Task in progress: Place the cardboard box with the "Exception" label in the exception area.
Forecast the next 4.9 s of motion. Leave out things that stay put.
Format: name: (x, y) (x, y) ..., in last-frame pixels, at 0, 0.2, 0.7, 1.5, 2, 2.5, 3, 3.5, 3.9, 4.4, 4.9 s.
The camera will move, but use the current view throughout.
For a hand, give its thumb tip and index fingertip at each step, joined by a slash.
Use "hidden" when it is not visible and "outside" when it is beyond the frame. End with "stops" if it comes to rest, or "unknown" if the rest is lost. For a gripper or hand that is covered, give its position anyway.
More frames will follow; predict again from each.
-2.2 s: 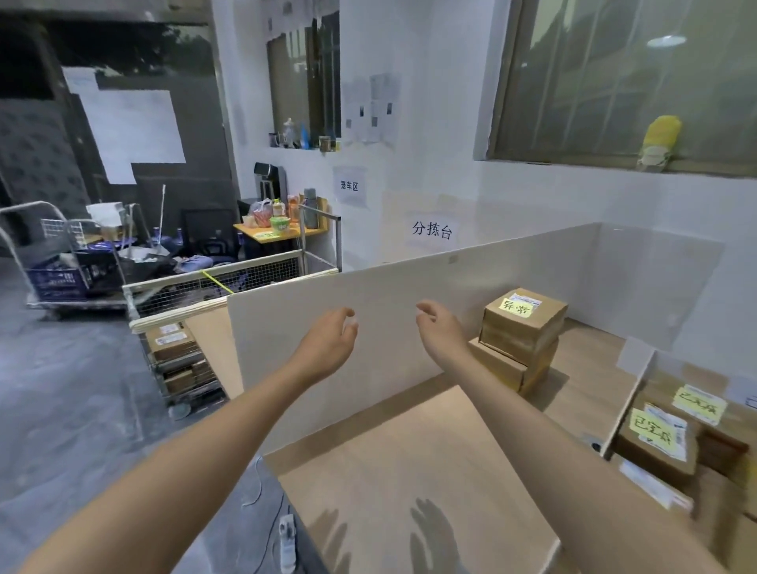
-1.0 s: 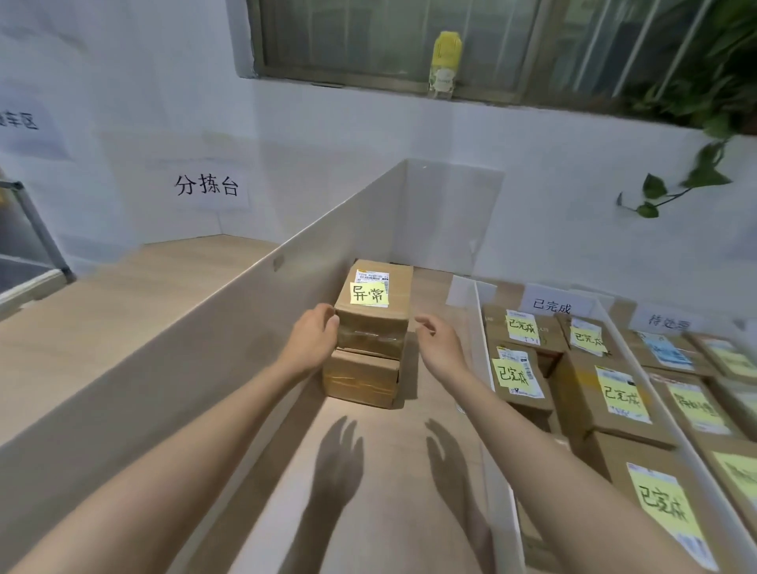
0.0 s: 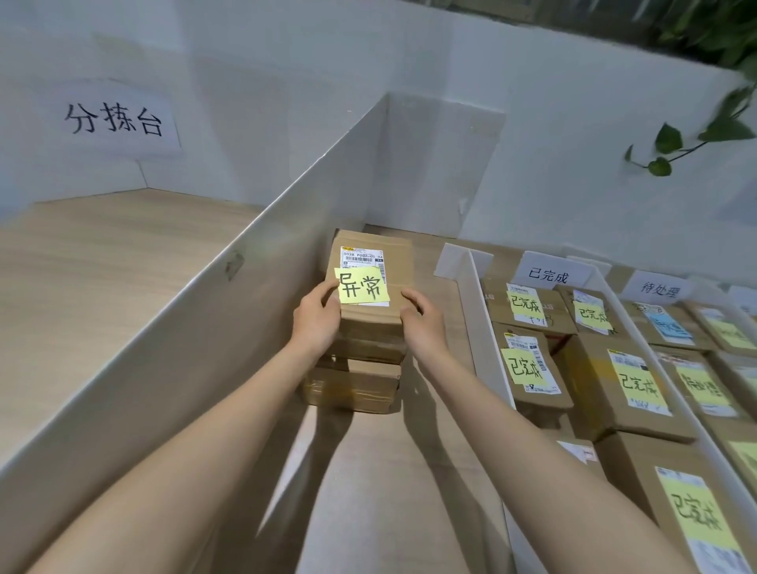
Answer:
cardboard box with yellow "异常" (Exception) label: (369, 293) (379, 292) (473, 294) outside hidden hidden hidden hidden hidden hidden hidden
left hand: (334, 291)/(339, 278) (339, 301)/(346, 282) (427, 320)/(443, 292) outside unknown
right hand: (406, 307)/(399, 289) (419, 315)/(413, 291) (534, 354)/(524, 312) outside unknown

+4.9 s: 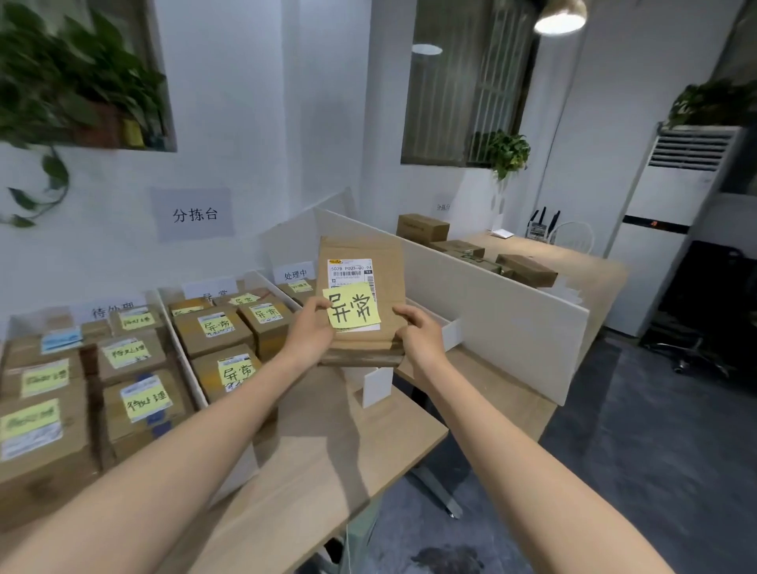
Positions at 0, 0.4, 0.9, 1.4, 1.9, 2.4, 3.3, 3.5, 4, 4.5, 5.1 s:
cardboard box with yellow "异常" (Exception) label: (361, 299) (349, 275) (309, 260) (307, 285) (317, 319) (313, 336) (310, 340) stops
left hand: (326, 331)/(332, 304) (320, 306)/(324, 284) (285, 290)/(288, 271) (279, 314)/(282, 301) (290, 348)/(292, 339) (291, 371)/(290, 358) (289, 368)/(282, 360) (286, 360)/(281, 357) (240, 330)/(230, 330) (111, 367)/(83, 368) outside
right hand: (405, 334)/(392, 308) (389, 304)/(376, 285) (345, 289)/(332, 271) (334, 312)/(320, 297) (340, 339)/(325, 329) (338, 357)/(322, 348) (334, 352)/(319, 347) (331, 342)/(320, 338) (294, 306)/(285, 308) (203, 312)/(185, 315) outside

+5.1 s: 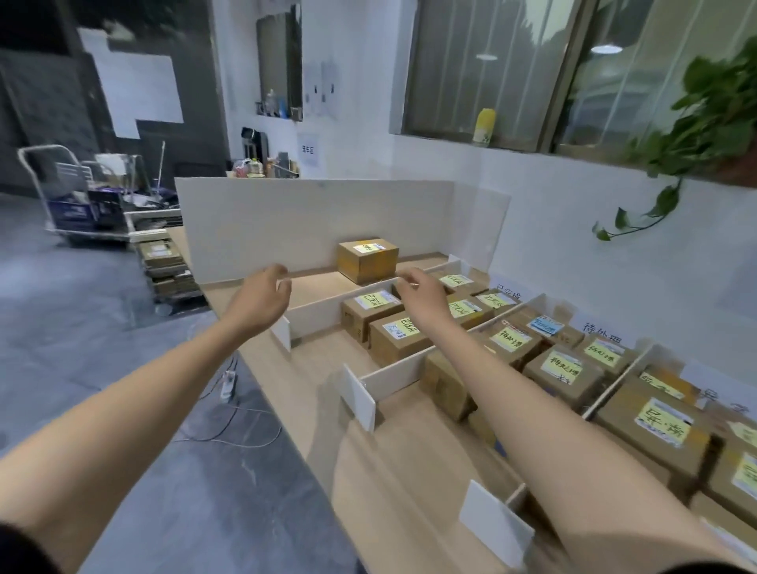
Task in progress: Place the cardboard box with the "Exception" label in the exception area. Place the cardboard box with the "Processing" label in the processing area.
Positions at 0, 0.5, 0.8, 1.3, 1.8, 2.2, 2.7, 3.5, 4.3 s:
left hand: (285, 277)/(281, 272) (179, 266)/(183, 269) (136, 256)/(141, 267) (147, 238)/(150, 241) (202, 215)/(202, 214) (248, 207)/(251, 206) (297, 199)/(303, 199) (327, 221)/(331, 224) (350, 239)/(356, 241)
right hand: (400, 278)/(394, 270) (294, 256)/(290, 250) (253, 250)/(249, 244) (239, 239)/(236, 235) (271, 220)/(270, 218) (301, 215)/(301, 214) (335, 208)/(336, 207) (351, 235)/(352, 235) (363, 255)/(366, 253)

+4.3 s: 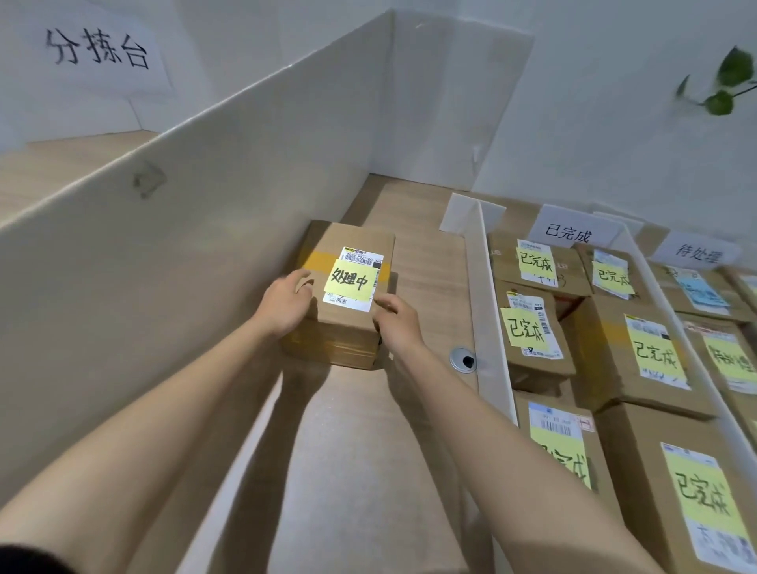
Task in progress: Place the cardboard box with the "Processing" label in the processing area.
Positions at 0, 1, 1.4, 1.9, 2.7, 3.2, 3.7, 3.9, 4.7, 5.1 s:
yellow-taped cardboard box with "处理中" (Processing) label: (339, 291) (366, 280) (408, 257) (558, 257) outside hidden hidden hidden hidden hidden
left hand: (305, 285)/(308, 271) (322, 294)/(327, 263) (362, 277)/(367, 236) (522, 296)/(532, 234) unknown
right hand: (378, 317)/(369, 299) (406, 318)/(402, 289) (459, 309)/(456, 274) (646, 338)/(657, 303) unknown

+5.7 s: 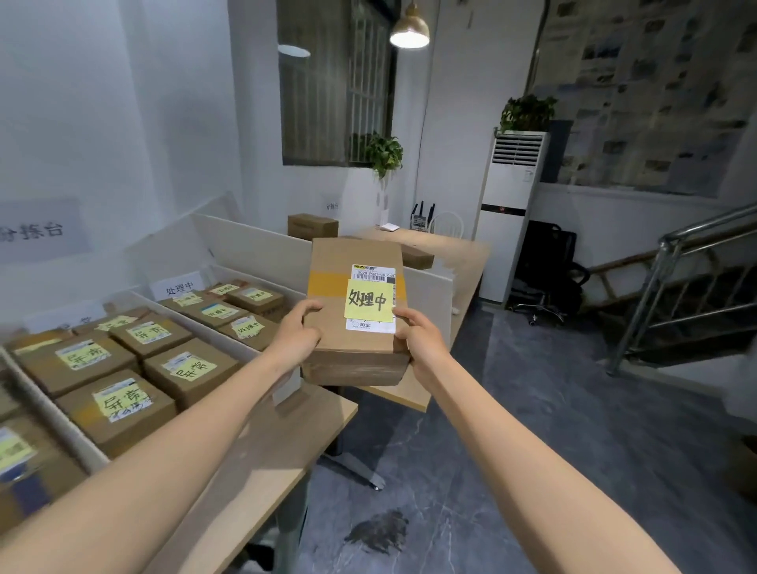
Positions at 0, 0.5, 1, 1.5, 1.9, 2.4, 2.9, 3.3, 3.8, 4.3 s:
yellow-taped cardboard box with "处理中" (Processing) label: (355, 310) (355, 304) (329, 265) (291, 273) (288, 277) (296, 282) (297, 282) (297, 289) (305, 297) (303, 307)
left hand: (315, 330)/(322, 302) (323, 321)/(325, 297) (305, 279)/(306, 262) (272, 287)/(271, 272) (273, 291)/(270, 279) (288, 292)/(282, 284) (292, 292)/(286, 283) (294, 307)/(288, 296) (302, 315)/(299, 303) (302, 324)/(297, 314)
right hand: (401, 334)/(390, 311) (394, 319)/(383, 302) (360, 276)/(350, 263) (319, 279)/(310, 270) (313, 279)/(305, 273) (318, 283)/(309, 279) (318, 283)/(310, 279) (320, 293)/(314, 287) (326, 299)/(319, 293) (325, 305)/(316, 302)

